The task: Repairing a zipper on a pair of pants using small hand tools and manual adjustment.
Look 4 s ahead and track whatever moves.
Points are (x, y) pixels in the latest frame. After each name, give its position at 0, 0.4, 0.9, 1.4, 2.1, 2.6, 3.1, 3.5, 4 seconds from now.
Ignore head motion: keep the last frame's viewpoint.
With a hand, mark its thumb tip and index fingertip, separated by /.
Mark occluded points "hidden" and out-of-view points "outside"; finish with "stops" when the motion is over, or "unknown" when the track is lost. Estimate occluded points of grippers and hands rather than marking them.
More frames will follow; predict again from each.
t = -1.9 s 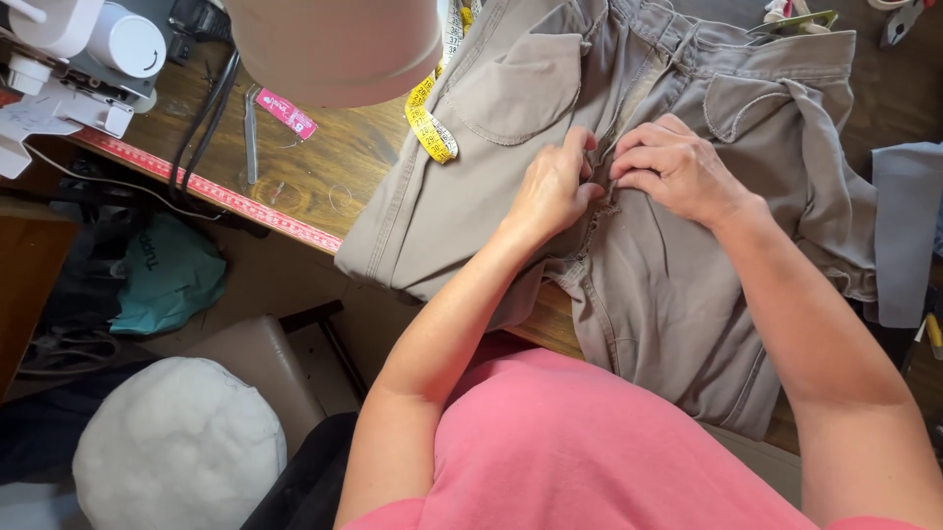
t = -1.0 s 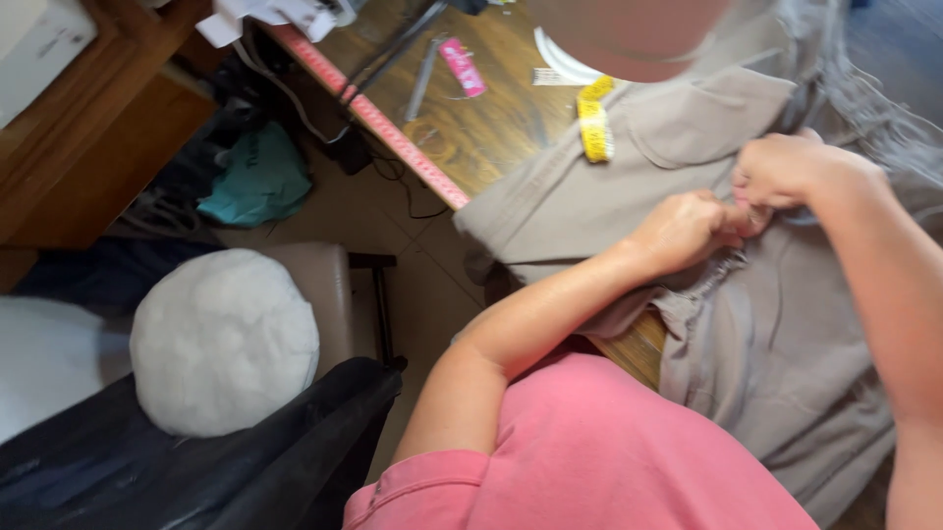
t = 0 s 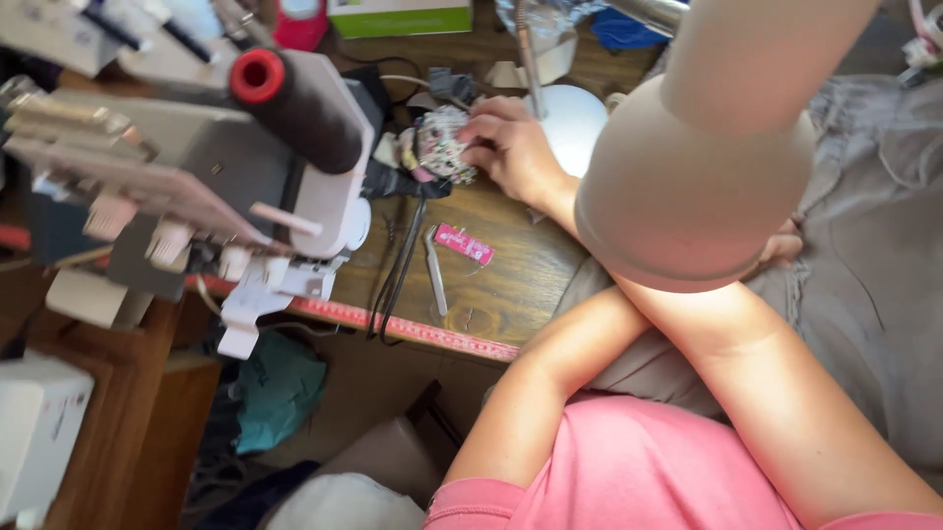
khaki pants: (832, 250) (772, 214) (715, 234) (724, 239) (720, 238) (717, 239) (707, 248) (707, 243) (712, 239)
left hand: (758, 257)/(738, 246) (745, 226)/(739, 221) (703, 221)/(696, 221) (704, 226)/(703, 222) (702, 227)/(700, 222) (702, 225)/(700, 204) (711, 228)/(688, 221) (692, 229)/(683, 229) (691, 226)/(687, 225)
right hand: (455, 159)/(457, 139) (554, 156)/(552, 138) (733, 181)/(747, 175) (723, 196)/(731, 195) (714, 201)/(722, 200) (718, 194)/(722, 197) (717, 187)/(724, 196) (721, 188)/(728, 195) (709, 190)/(722, 200)

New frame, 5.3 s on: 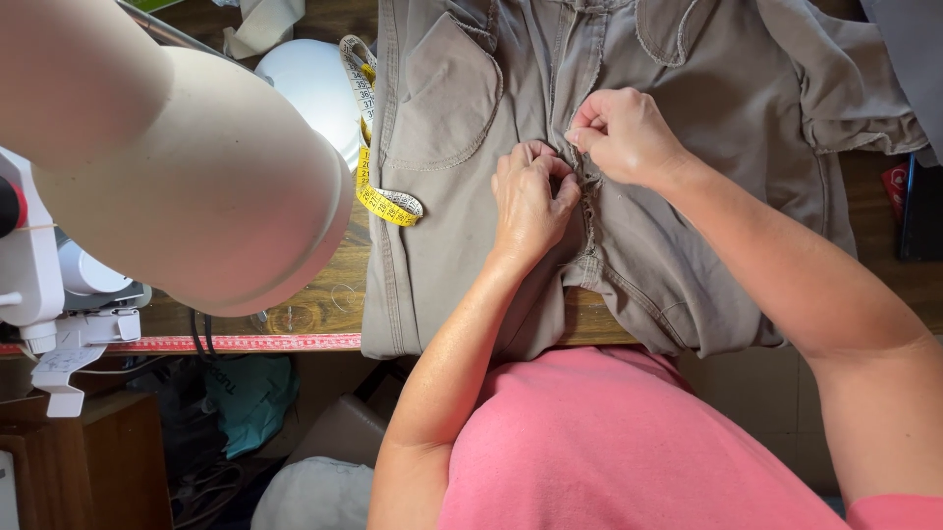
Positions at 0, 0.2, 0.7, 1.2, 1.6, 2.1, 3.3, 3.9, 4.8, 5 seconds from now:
gray fabric patch sheet: (914, 52) (914, 52) (914, 52) (914, 52) (914, 52) (914, 52) (914, 25) outside (735, 318) (741, 313)
left hand: (567, 182)/(568, 181) (567, 181)/(567, 180) (569, 180)/(565, 179) (600, 229)/(575, 210) (591, 214)/(572, 200) (586, 197)/(575, 174) (569, 230)/(588, 214) (604, 208)/(612, 199) (665, 284)/(652, 307) (645, 255)/(640, 260)
right hand: (573, 135)/(580, 139) (575, 135)/(585, 140) (580, 148)/(587, 149) (605, 194)/(603, 179) (595, 177)/(606, 176) (600, 197)/(601, 183) (868, 99)/(921, 57) outside (665, 238)/(661, 251) (648, 252)/(653, 256)

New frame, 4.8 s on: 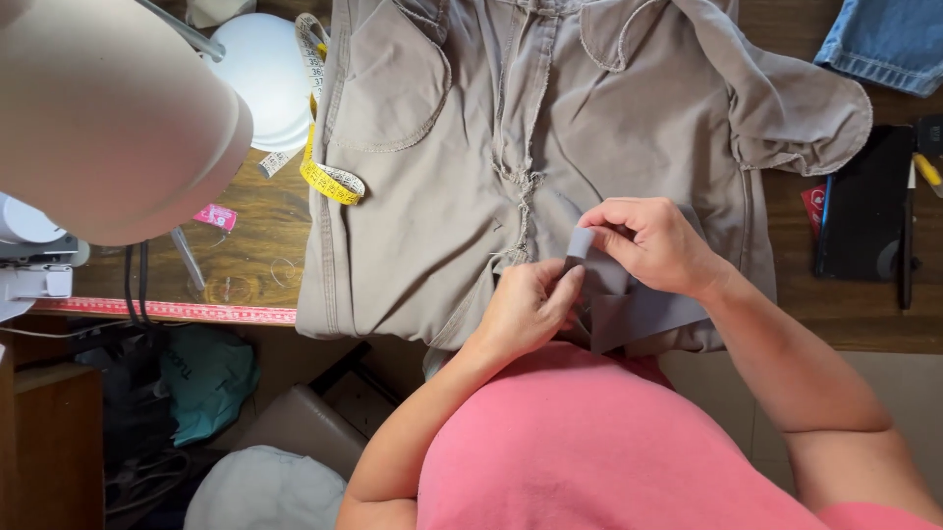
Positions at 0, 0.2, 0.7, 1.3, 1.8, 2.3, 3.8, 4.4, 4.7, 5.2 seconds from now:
khaki pants: (533, 180) (533, 180) (533, 180) (533, 180) (525, 178) (522, 174) (514, 201) (508, 201) (508, 200) (521, 205)
gray fabric patch sheet: (637, 302) (642, 298) (667, 222) (641, 96) (613, 149) (619, 112) stops
left hand: (581, 270)/(570, 293) (562, 239)/(558, 244) (542, 239)/(541, 245) (531, 230)/(517, 252) (541, 216)/(508, 207) (518, 229)/(504, 223) (504, 303)/(517, 242) (496, 294)/(509, 258) (505, 300)/(498, 276) (526, 240)/(527, 209)
right hand: (583, 225)/(579, 237) (568, 238)/(574, 243) (579, 205)/(590, 195) (570, 135)/(568, 147) (594, 129)/(584, 141) (540, 223)/(546, 203) (528, 222)/(540, 223) (531, 221)/(530, 219) (534, 238)/(527, 223) (538, 240)/(528, 235)

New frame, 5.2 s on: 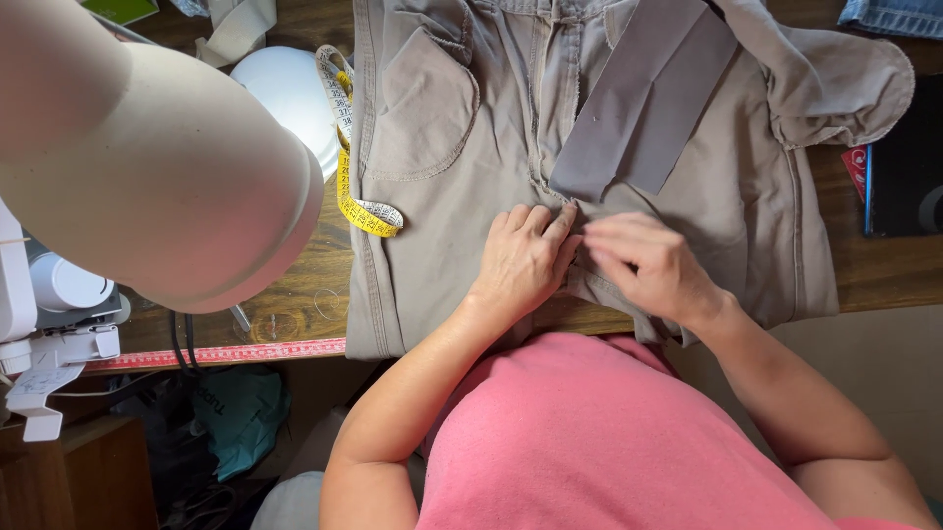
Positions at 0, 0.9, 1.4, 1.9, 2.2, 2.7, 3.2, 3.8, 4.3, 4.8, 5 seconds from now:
khaki pants: (575, 209) (573, 220) (581, 207) (586, 198) (578, 205) (580, 203) (576, 202) (573, 199) (585, 193) stops
gray fabric patch sheet: (648, 100) (673, 124) (677, 107) (743, 75) (685, 92) (685, 92) (685, 92) (685, 92) (716, 86) (829, 97) (771, 102)
left hand: (576, 241)/(573, 211) (564, 214)/(568, 179) (573, 202)/(567, 190) (569, 197)/(569, 193) (576, 196)/(571, 187) (561, 202)/(565, 189) (558, 196)/(556, 189) (555, 196)/(549, 192) (586, 220)/(555, 212) (571, 214)/(564, 214) (566, 211)/(559, 216)
right hand: (592, 241)/(582, 237) (608, 214)/(606, 212) (624, 179)/(636, 184) (662, 189)/(663, 173) (586, 184)/(582, 183) (598, 182)/(598, 177) (576, 192)/(582, 186) (586, 195)/(585, 190) (682, 150)/(758, 97) (826, 188)/(821, 141) (712, 193)/(697, 151)

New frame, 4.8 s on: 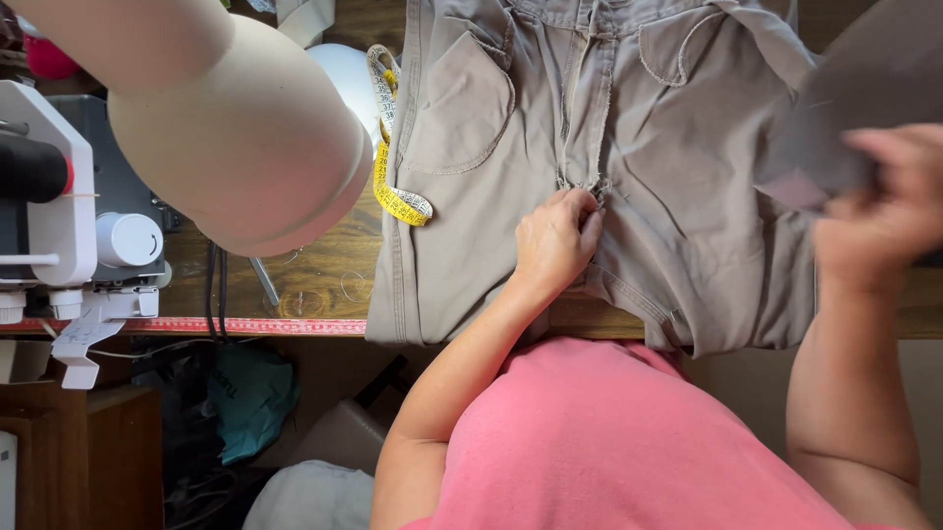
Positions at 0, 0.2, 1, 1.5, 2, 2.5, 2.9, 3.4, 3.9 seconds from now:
khaki pants: (611, 194) (611, 192) (546, 175) (606, 186) (612, 201) stops
gray fabric patch sheet: (855, 118) (797, 116) (777, 48) stops
right hand: (849, 210)/(846, 163) (735, 206)/(722, 165) outside outside outside outside (655, 5)/outside outside outside

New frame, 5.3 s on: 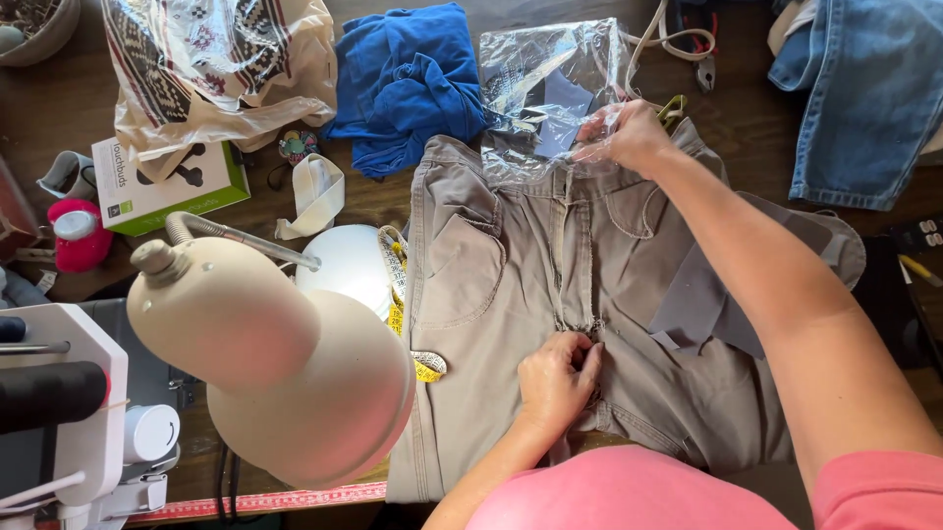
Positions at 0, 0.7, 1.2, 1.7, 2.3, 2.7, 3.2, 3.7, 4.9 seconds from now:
clear plastic bag of patches: (553, 96) (560, 93) (564, 130) hidden hidden hidden hidden hidden hidden
tan fabric patch: hidden (604, 93) (688, 247) (649, 427) (643, 414) (643, 375) (640, 360) (634, 368) (617, 336)
left hand: (599, 348)/(587, 352) (598, 347)/(587, 352) (613, 351)/(594, 334) (632, 409)/(618, 408) (613, 404)/(599, 409) (618, 393)/(600, 362) (634, 379)/(621, 338) (611, 368)/(605, 334) (601, 359)/(591, 361)
right hand: (573, 163)/(581, 135) (634, 82)/(629, 80) (732, 243)/(728, 231) (638, 430)/(632, 393) (643, 418)/(660, 425) (648, 373)/(657, 354) (636, 375)/(663, 314) (638, 352)/(641, 350) (616, 325)/(624, 311)

